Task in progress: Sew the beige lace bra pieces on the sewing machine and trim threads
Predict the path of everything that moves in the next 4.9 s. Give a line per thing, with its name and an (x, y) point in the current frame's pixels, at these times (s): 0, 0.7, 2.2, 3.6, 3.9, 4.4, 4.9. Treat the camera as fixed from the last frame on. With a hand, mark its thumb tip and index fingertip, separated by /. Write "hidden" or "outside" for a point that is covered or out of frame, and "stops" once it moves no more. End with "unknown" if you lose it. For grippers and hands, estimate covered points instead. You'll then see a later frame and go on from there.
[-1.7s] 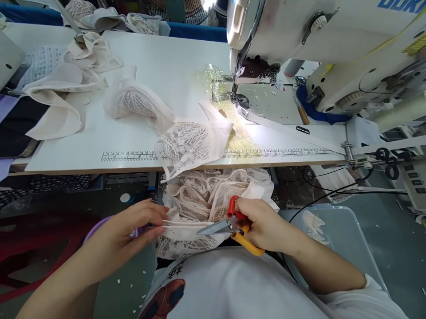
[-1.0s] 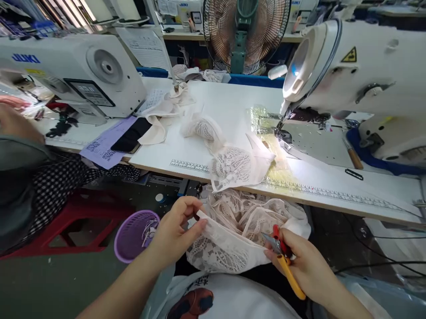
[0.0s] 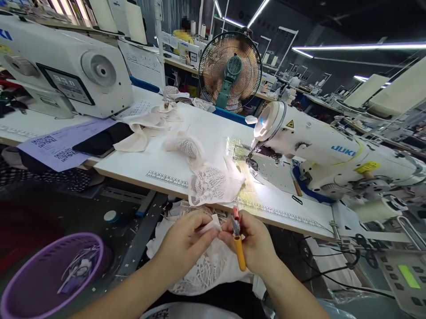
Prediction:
red and yellow handled scissors: (237, 236) (244, 215) (214, 258) (245, 257) (244, 253) (243, 253) (244, 241)
beige lace bra piece: (210, 261) (218, 261) (192, 260) (206, 257) (205, 259) stops
left hand: (213, 228)/(212, 233) (226, 226)/(218, 241) (188, 223)/(181, 223) (215, 232)/(205, 237) stops
right hand: (215, 234)/(231, 234) (221, 232)/(232, 221) (219, 274)/(224, 269) (240, 280)/(250, 264) (241, 275)/(251, 261) (230, 272)/(251, 259) (228, 254)/(243, 247)

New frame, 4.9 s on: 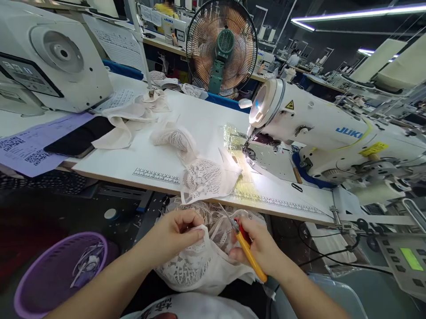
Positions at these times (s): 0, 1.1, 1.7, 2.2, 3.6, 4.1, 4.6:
red and yellow handled scissors: (241, 237) (213, 237) (221, 258) (195, 284) (273, 282) (282, 277) (307, 284)
beige lace bra piece: (198, 263) (193, 262) (187, 253) (177, 248) (171, 259) (203, 252) (192, 269)
left hand: (206, 233)/(200, 240) (196, 231)/(193, 237) (176, 223)/(170, 221) (172, 228)/(164, 228) unknown
right hand: (224, 254)/(240, 243) (193, 248)/(208, 240) (216, 266)/(225, 260) (202, 262)/(201, 267) (256, 278)/(260, 277) (267, 273)/(269, 273) (282, 275)/(284, 277)

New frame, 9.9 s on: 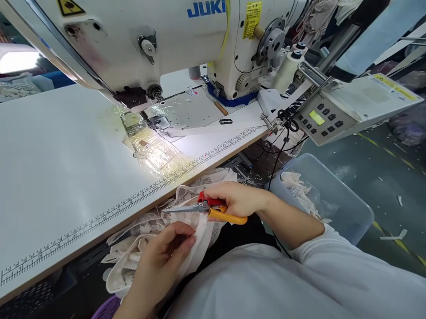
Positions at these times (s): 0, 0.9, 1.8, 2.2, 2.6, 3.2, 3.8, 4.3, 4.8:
red and yellow handled scissors: (208, 208) (199, 213) (200, 206) (225, 227) (222, 229) (216, 235) (202, 229) (238, 192) (232, 204)
beige lace bra piece: (192, 241) (193, 246) (193, 245) (176, 249) (172, 254) (177, 252) (183, 257) (179, 254) (181, 264)
left hand: (191, 238)/(192, 236) (194, 231)/(187, 237) (193, 232)/(190, 233) (173, 235)/(172, 239) (170, 239)/(166, 245) (177, 237)/(171, 244) (182, 238)/(178, 234) (154, 273)/(162, 262) (163, 286)/(173, 288)
right hand: (206, 222)/(215, 211) (203, 227)/(190, 215) (197, 234)/(198, 211) (224, 257)/(238, 229) (219, 266)/(233, 234) (210, 269)/(226, 239) (189, 241)/(196, 231) (222, 202)/(225, 199) (215, 219)/(213, 210)

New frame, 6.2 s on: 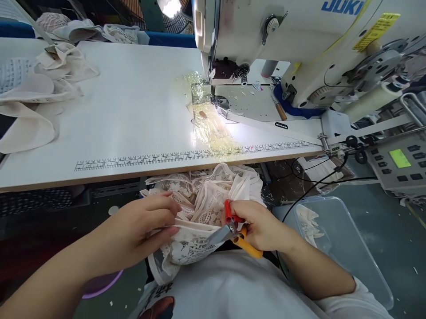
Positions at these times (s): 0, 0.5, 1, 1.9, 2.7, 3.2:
red and yellow handled scissors: (234, 229) (222, 230) (225, 236) (232, 231) (249, 173) (231, 176)
beige lace bra piece: (192, 242) (191, 243) (184, 245) (180, 248) (213, 226) (204, 222)
left hand: (179, 225)/(178, 237) (173, 234)/(173, 242) (157, 225)/(151, 227) (154, 232)/(146, 231) (204, 181)/(201, 127) (208, 188)/(205, 185)
right hand: (233, 235)/(231, 232) (217, 238)/(227, 235) (225, 237)/(229, 240) (219, 232)/(233, 234) (224, 182)/(227, 173) (206, 182)/(221, 178)

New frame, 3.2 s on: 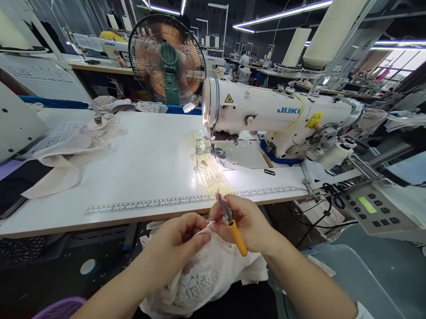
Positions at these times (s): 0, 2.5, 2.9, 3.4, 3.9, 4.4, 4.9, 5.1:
red and yellow handled scissors: (230, 222) (209, 261) (245, 219) (232, 180) stops
beige lace bra piece: (208, 270) (179, 286) (183, 271) (182, 269) (169, 268) (167, 262) (171, 271) (172, 271)
left hand: (211, 233)/(209, 230) (161, 233)/(152, 236) (166, 227)/(157, 231) (158, 233)/(156, 235) (156, 230)/(153, 231) (154, 232)/(143, 237) (153, 242)/(146, 244) (154, 244)/(147, 243)
right hand: (211, 228)/(223, 224) (200, 280)/(218, 272) (228, 229)/(239, 228) (205, 214)/(206, 213) (190, 275)/(192, 259) (199, 266)/(201, 273) (204, 280)/(191, 261) (189, 302)/(191, 259)

